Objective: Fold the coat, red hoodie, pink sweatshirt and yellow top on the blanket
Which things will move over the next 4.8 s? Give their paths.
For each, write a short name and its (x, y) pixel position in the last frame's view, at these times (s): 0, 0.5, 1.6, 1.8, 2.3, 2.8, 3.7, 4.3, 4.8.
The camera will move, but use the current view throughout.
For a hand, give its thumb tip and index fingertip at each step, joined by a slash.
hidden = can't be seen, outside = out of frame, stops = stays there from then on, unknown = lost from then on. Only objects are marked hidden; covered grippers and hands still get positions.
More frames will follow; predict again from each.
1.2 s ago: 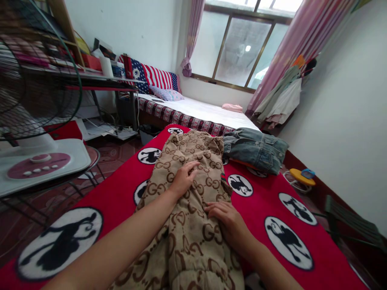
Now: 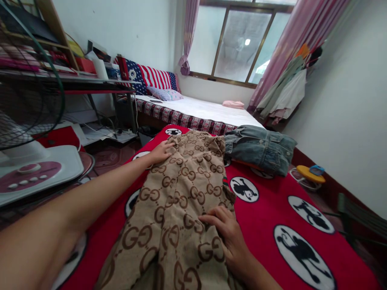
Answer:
brown patterned coat: (181, 205) (185, 215) (199, 128) (197, 149) (195, 152) (188, 197) (192, 200) (190, 202) (190, 203)
left hand: (172, 155)/(176, 145) (115, 240)/(150, 231) unknown
right hand: (209, 235)/(198, 219) (227, 242)/(218, 242) (229, 140)/(231, 142) (217, 153)/(227, 150) (217, 159)/(225, 152) (233, 204)/(230, 199) (208, 161)/(223, 154) (193, 167)/(198, 160) (193, 166)/(198, 161)

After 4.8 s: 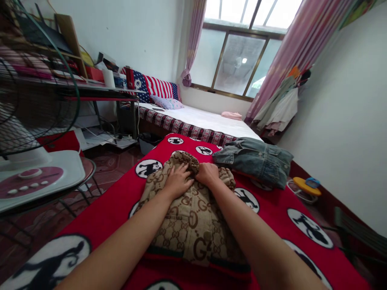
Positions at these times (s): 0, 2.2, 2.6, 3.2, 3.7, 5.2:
brown patterned coat: (192, 213) (264, 158) (245, 157) (150, 151) hidden (191, 155)
stack of folded clothes with denim jacket: (257, 161) (224, 155) (219, 154) (205, 150) (200, 148) (207, 138)
dark red hoodie: hidden hidden hidden (182, 133) (161, 142) (181, 134)
left hand: (193, 180)/(194, 174) (203, 178)/(200, 173) (203, 177)/(200, 171) (180, 167)/(172, 152) (180, 166)/(176, 154) (198, 163)/(203, 152)
right hand: (195, 175)/(200, 170) (282, 170)/(273, 171) unknown

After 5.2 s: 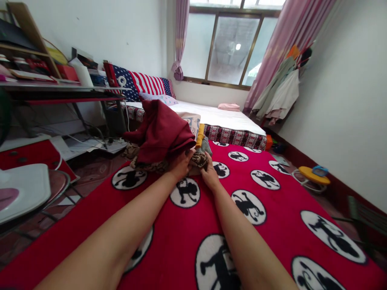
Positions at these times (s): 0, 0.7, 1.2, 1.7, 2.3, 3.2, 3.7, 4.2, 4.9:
brown patterned coat: (166, 164) (172, 214) hidden hidden (163, 204) (170, 174) (148, 167) (139, 162) (125, 155)
stack of folded clothes with denim jacket: (195, 135) (190, 139) (190, 139) (190, 139) (190, 139) (176, 139) (166, 138) (169, 137) (172, 136)
dark red hoodie: (162, 133) (154, 147) (158, 148) (159, 269) (257, 255) stops
left hand: (189, 165)/(195, 152) (189, 196)/(194, 179) (154, 152)/(155, 136) outside (166, 208)/(173, 186) (166, 172)/(178, 174) (137, 168)/(142, 169) unknown
right hand: (199, 169)/(204, 153) (200, 215)/(199, 197) (220, 219)/(217, 207) (223, 245)/(222, 206) (319, 222)/(310, 204) (229, 221)/(228, 210) stops

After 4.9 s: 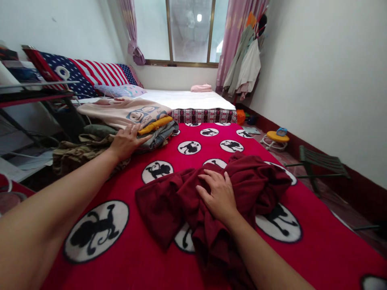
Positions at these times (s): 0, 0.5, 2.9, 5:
brown patterned coat: (82, 153) (66, 173) stops
stack of folded clothes with denim jacket: (130, 122) (111, 128) stops
dark red hoodie: (218, 200) (221, 201) (189, 185) (188, 183)
left hand: (141, 140)/(152, 137) (180, 168)/(173, 152) (153, 149)/(154, 138) (149, 193)/(142, 173)
right hand: (198, 185)/(198, 177) (199, 183)/(199, 178) (254, 143)/(250, 124) (224, 170)/(232, 156)

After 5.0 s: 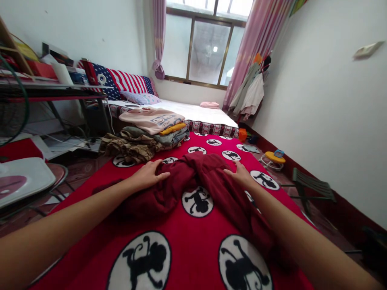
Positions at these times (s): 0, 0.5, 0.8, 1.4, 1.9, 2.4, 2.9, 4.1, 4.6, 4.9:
dark red hoodie: (197, 173) (201, 152) (197, 171) (196, 186) (188, 224) (187, 223) (180, 228) (143, 227) (205, 213) (227, 208)
left hand: (170, 174)/(164, 161) (160, 140)/(152, 130) (134, 182)/(142, 182) (162, 186)/(168, 177) (136, 243)/(143, 243) (163, 182)/(163, 163) (206, 206)/(210, 185) unknown
right hand: (224, 169)/(231, 161) (258, 142)/(259, 138) unknown

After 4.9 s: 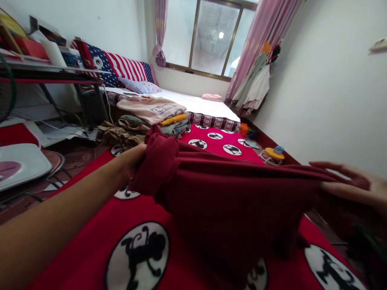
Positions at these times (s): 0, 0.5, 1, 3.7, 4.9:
dark red hoodie: (227, 201) (201, 200) (201, 211) (189, 191) (187, 179)
right hand: (315, 182)/(308, 164) (247, 181)/(248, 171) (247, 198)/(245, 197) (268, 199)/(266, 199) (227, 150)/(230, 143)

